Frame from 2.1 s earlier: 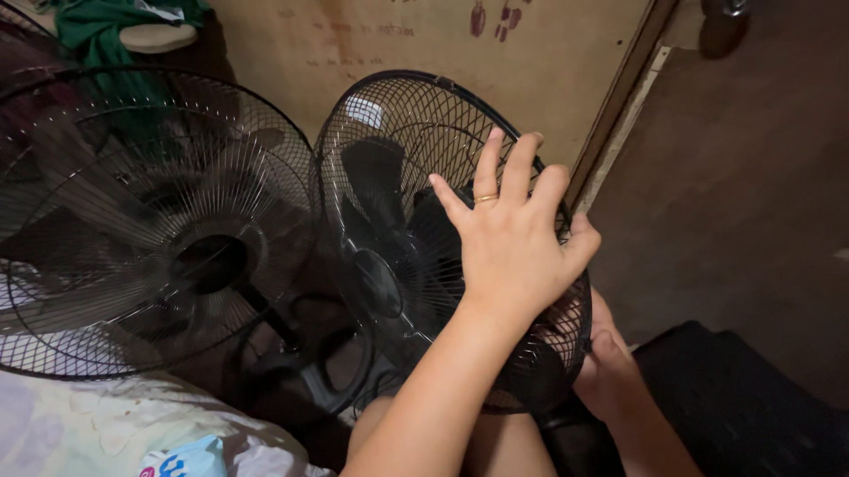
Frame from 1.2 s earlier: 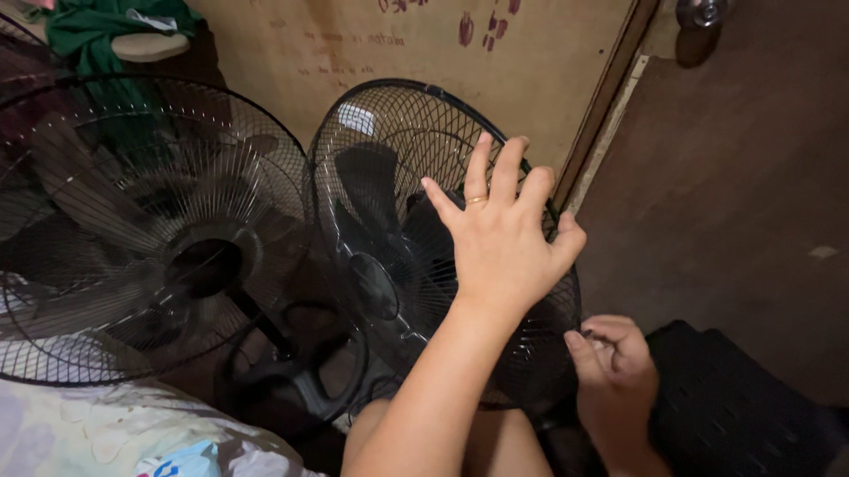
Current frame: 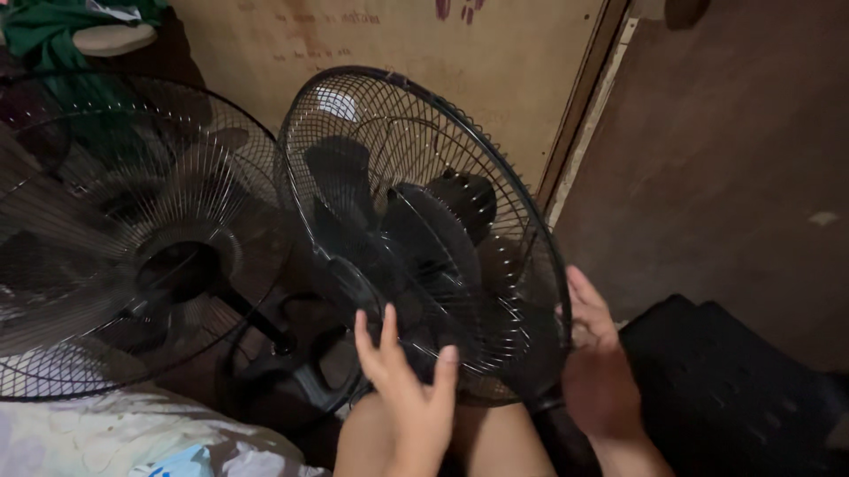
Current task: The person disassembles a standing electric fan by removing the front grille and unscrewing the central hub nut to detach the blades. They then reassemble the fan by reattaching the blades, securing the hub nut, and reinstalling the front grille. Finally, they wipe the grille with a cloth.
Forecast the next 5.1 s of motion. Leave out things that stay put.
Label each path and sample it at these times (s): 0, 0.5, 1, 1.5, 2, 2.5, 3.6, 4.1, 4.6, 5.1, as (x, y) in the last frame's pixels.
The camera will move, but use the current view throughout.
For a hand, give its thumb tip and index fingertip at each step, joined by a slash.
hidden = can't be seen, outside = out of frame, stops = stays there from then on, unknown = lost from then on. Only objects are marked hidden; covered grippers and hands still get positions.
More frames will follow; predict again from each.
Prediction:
black standing fan with black blades: (422, 245) (417, 234) (416, 232) (418, 239) (421, 223) (446, 225) (442, 223) (436, 240) (411, 231) (411, 223)
left hand: (452, 352)/(387, 314) (477, 332)/(387, 290) (473, 332)/(390, 292) (476, 328)/(400, 291) (436, 347)/(408, 311) (287, 344)/(291, 332) (337, 358)/(346, 349) (319, 364)/(337, 355) (476, 317)/(447, 244) (500, 295)/(483, 221)
right hand: (594, 336)/(570, 302) (534, 329)/(555, 272) (577, 323)/(537, 268) (572, 310)/(552, 273) (577, 287)/(608, 250) (614, 247)/(600, 237) (612, 207)/(595, 193) (610, 240)/(574, 238) (551, 332)/(499, 356) (546, 327)/(507, 337)

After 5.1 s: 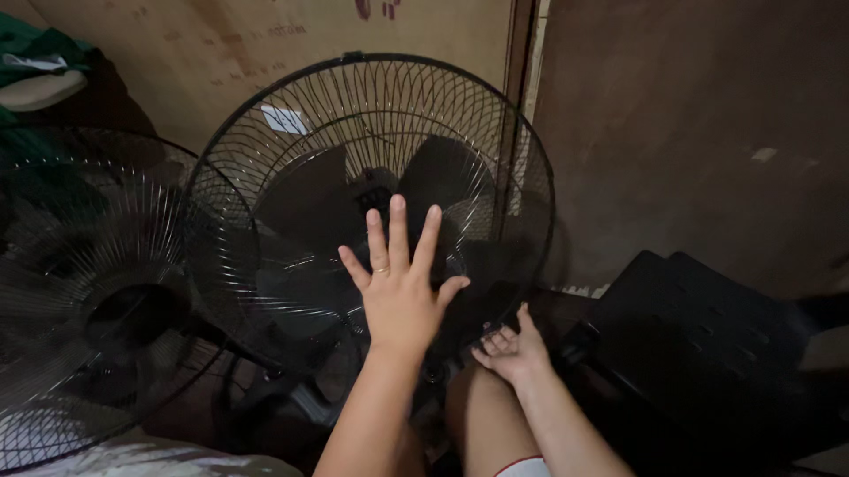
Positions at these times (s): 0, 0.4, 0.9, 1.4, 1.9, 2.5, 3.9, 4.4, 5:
black standing fan with black blades: (371, 225) (377, 224) (390, 235) (392, 242) (390, 252) (410, 237) (455, 251) (465, 246) (447, 203)
left hand: (465, 283)/(434, 214) (459, 280)/(420, 214) (193, 222)/(203, 225) (184, 257)/(188, 244) (188, 263)/(188, 261) (248, 351)/(257, 353) (380, 327)/(385, 320) (386, 325)/(391, 313) (327, 313)/(322, 299)
right hand: (525, 304)/(490, 321) (522, 309)/(493, 323) (522, 298)/(507, 308) (577, 258)/(567, 256) (548, 188)/(559, 170) (560, 181)/(569, 171) (602, 176)/(595, 177) (340, 186)/(358, 128) (398, 88)/(415, 52)

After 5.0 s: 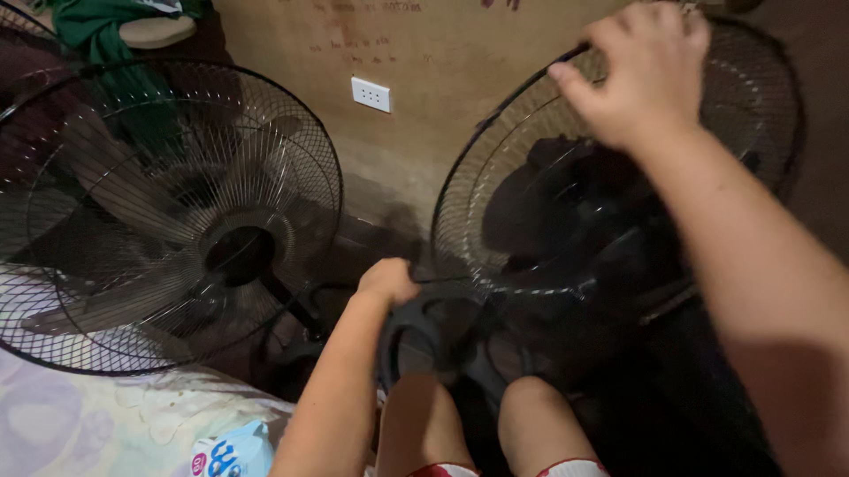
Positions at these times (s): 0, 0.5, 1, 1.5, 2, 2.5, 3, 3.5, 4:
black standing fan with black blades: (610, 205) (622, 188) (599, 219) (684, 352) (684, 352) (633, 288) (557, 232) (509, 230) (489, 226)
left hand: (411, 290)/(405, 275) (406, 230)/(388, 227) (283, 186)/(270, 163) outside outside (583, 153)/(550, 76) (460, 119)/(421, 62) (397, 134)/(369, 97) (390, 126)/(360, 94)
right hand: (571, 81)/(596, 48) (598, 60)/(625, 35) (473, 121)/(508, 79) (595, 69)/(541, 53) (807, 47)/(755, 4) (816, 183)/(801, 169) (726, 270)/(710, 266) (699, 276)/(678, 272) (581, 233)/(656, 119)

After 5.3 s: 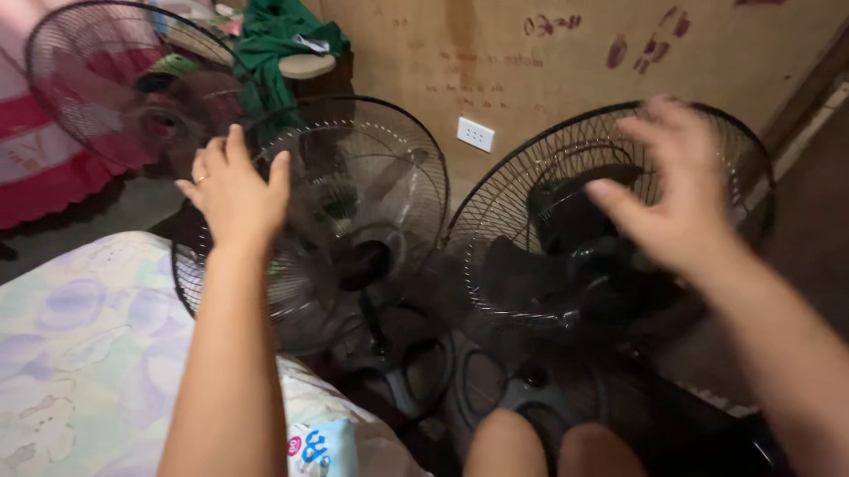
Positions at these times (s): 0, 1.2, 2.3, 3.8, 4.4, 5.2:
black standing fan with black blades: (604, 238) (640, 259) (674, 270) (506, 53) outside (341, 53)
black standing fan with clear blades: (325, 232) (327, 273) (264, 293) (264, 293) hidden hidden
left hand: (281, 156)/(228, 125) (190, 294)/(185, 292) (548, 213)/(503, 179) (347, 20)/(338, 31) outside/(210, 3) (263, 73)/(243, 69)
right hand: (596, 194)/(625, 126) (647, 162)/(709, 126) outside (681, 106)/(659, 116) (514, 48)/(492, 58) (440, 76)/(432, 89)

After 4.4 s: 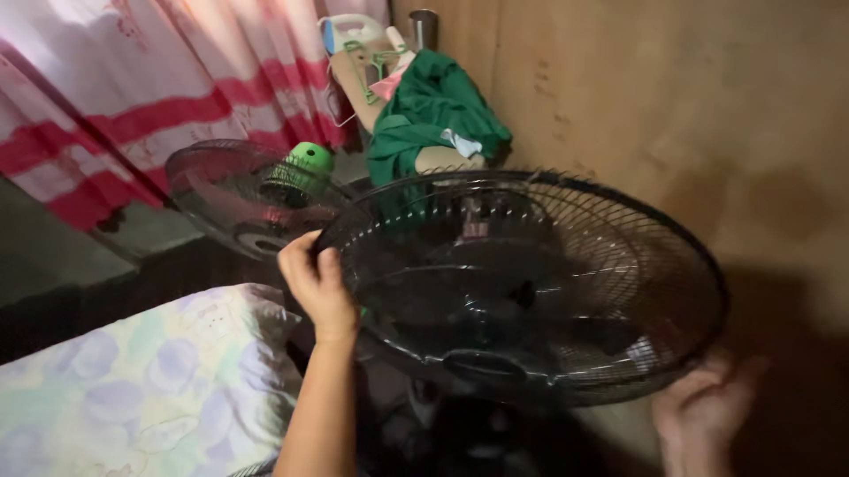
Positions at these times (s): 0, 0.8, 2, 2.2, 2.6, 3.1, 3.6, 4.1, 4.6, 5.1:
black standing fan with black blades: (517, 291) (481, 251) (483, 312) (483, 312) (483, 312) (483, 312) (505, 262) (488, 268) (460, 290) (468, 282)
left hand: (334, 245)/(320, 233) (378, 240)/(359, 226) outside outside outside outside (442, 253)/(419, 207) (434, 230)/(398, 200) (399, 225)/(369, 212) (410, 243)/(384, 211)
right hand: (765, 373)/(717, 377) (611, 274)/(592, 277) outside outside outside (556, 359)/(578, 300) (582, 269)/(632, 225) (560, 286)/(610, 258) (518, 313)/(570, 284) (556, 333)/(588, 279)

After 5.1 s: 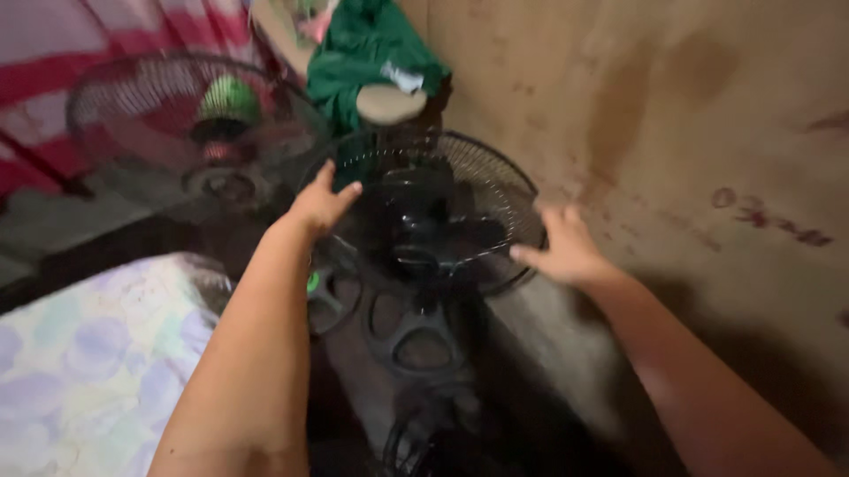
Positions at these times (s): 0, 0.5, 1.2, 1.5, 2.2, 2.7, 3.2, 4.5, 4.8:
black standing fan with black blades: (424, 219) (458, 300) stops
black standing fan with clear blades: (444, 444) (444, 444) (444, 444) (499, 443) (583, 399) (573, 442) (558, 436) (531, 407) (528, 401)
left hand: (359, 187)/(327, 160) (302, 179)/(288, 132) outside outside (697, 403)/(560, 346) outside outside outside outside
right hand: (515, 253)/(538, 199) (637, 445)/(633, 344) outside outside (830, 380)/(767, 391) outside outside outside outside

